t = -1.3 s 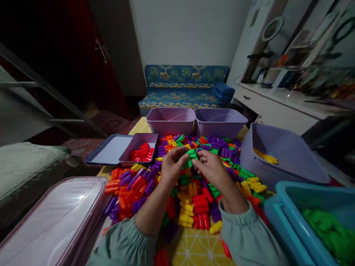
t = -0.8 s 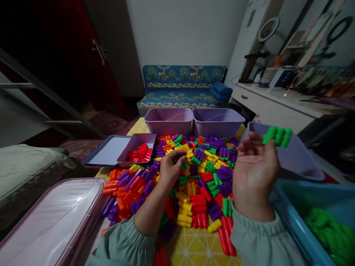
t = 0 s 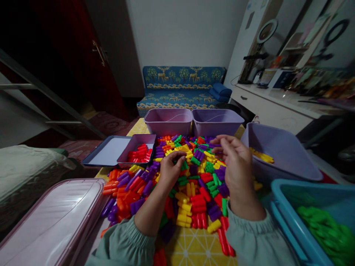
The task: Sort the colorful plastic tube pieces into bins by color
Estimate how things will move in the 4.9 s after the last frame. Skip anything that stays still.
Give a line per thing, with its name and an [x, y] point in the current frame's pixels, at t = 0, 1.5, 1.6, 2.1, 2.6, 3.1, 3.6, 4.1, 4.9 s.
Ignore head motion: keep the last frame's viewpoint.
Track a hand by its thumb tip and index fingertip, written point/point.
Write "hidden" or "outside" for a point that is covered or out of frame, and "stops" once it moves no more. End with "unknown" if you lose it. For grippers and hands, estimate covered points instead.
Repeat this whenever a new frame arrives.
green tube piece: hidden [246, 131] [294, 136] hidden hidden hidden hidden hidden hidden
orange tube piece: hidden [180, 167] [180, 167] [180, 167] [183, 166] [181, 153] [186, 158] [187, 159] [196, 158]
left hand: [184, 158]/[186, 156] [174, 165]/[178, 158] [174, 167]/[179, 159] [175, 169]/[182, 158] [182, 170]/[186, 165] [186, 153]/[184, 151] [191, 163]/[191, 161] [188, 163]/[186, 158] [203, 212]/[210, 198]
right hand: [222, 138]/[218, 139] [238, 137]/[242, 135] [280, 138]/[285, 137] outside [307, 141]/[292, 135] [195, 155]/[194, 147] [189, 163]/[186, 152] [190, 162]/[188, 152] [202, 157]/[199, 150]

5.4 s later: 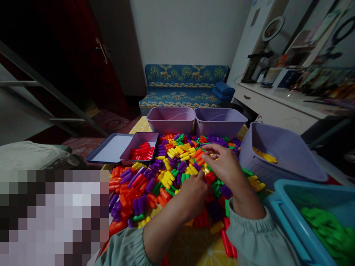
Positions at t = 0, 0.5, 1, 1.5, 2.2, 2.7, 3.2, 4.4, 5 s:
red tube piece: [210, 177] [170, 153] [171, 153] [180, 156] hidden hidden hidden hidden hidden
yellow tube piece: hidden hidden [182, 154] [193, 153] hidden hidden hidden hidden hidden
left hand: [203, 202]/[210, 196] [183, 153]/[179, 149] [173, 147]/[182, 144] [179, 149]/[183, 145] [121, 144]/[129, 147] [169, 170]/[171, 166] [162, 183]/[168, 179] [172, 189]/[177, 188] [172, 159]/[174, 160]
right hand: [204, 156]/[202, 149] [201, 155]/[199, 150] [190, 159]/[186, 147] [192, 155]/[191, 151] [198, 154]/[198, 148] [191, 167]/[186, 161] [197, 174]/[190, 171] [227, 139]/[224, 138] [195, 167]/[189, 159]

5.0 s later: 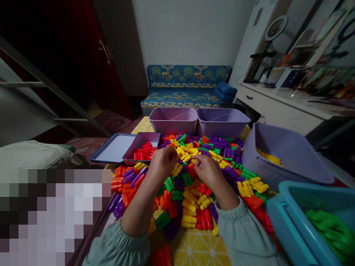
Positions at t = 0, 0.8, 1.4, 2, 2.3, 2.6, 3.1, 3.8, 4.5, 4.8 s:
orange tube piece: hidden [192, 158] [189, 155] [188, 155] [187, 156] [190, 155] [199, 149] [186, 155] [184, 154] [178, 147]
left hand: [174, 159]/[176, 160] [176, 176]/[180, 163] [187, 159]/[187, 150] [185, 157]/[185, 154] [184, 160]/[184, 156] [175, 176]/[180, 174] [158, 201]/[167, 203] [186, 154]/[182, 151] [184, 153]/[181, 146] [179, 149]/[174, 146]
right hand: [197, 168]/[191, 160] [192, 160]/[194, 155] [190, 158]/[191, 152] [188, 158]/[186, 155] [187, 160]/[187, 157] [191, 156]/[193, 154] [199, 150]/[200, 149] [190, 157]/[191, 155] [189, 154]/[190, 152] [195, 155]/[197, 155]

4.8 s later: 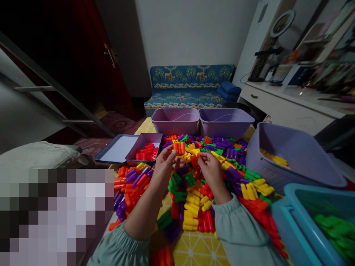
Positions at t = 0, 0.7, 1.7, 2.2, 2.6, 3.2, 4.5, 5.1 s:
orange tube piece: [179, 148] [174, 113] hidden hidden hidden hidden hidden hidden
yellow tube piece: hidden hidden [194, 157] [194, 161] [196, 164] [260, 143] hidden hidden
left hand: [179, 150]/[175, 146] [174, 110]/[174, 108] [187, 164]/[187, 153] [182, 163]/[188, 153] [182, 166]/[189, 154] [185, 164]/[188, 152] [186, 164]/[184, 147] [184, 162]/[183, 155]
right hand: [197, 156]/[198, 155] [195, 158]/[196, 157] [195, 164]/[194, 151] [191, 162]/[187, 153] [195, 168]/[189, 157] [259, 142]/[254, 144] [272, 139]/[268, 134] [201, 162]/[199, 154]

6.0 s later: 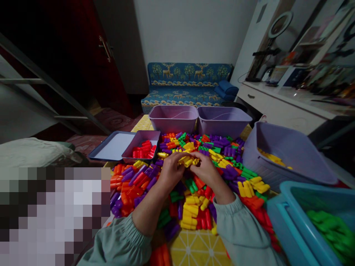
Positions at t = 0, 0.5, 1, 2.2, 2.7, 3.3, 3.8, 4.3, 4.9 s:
yellow tube pieces: [190, 160] [187, 155] [190, 156] [185, 151] [244, 132] hidden hidden hidden hidden
left hand: [180, 166]/[191, 157] [180, 162]/[185, 150] [184, 166]/[187, 146] [184, 155]/[184, 155] [188, 159]/[190, 158] [182, 158]/[186, 155] [183, 166]/[183, 150] [185, 162]/[188, 153] [188, 157]/[185, 150]
right hand: [192, 167]/[186, 156] [194, 158]/[193, 151] [197, 155]/[197, 150] [188, 160]/[190, 150] [243, 135]/[240, 139] [215, 143]/[214, 141] [191, 167]/[192, 144] [191, 166]/[187, 151] [189, 160]/[187, 149]

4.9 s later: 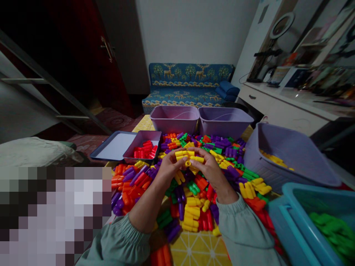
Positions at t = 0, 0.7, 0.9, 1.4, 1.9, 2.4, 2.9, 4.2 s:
yellow tube piece: [196, 160] [188, 165] [189, 171] [220, 159] [269, 139] [280, 150] [312, 214] hidden
right hand: [190, 160]/[188, 149] [192, 161]/[188, 154] [198, 160]/[192, 158] [194, 176]/[186, 169] [283, 136]/[275, 141] [308, 162]/[286, 141] [257, 137]/[251, 134] [191, 159]/[194, 155]

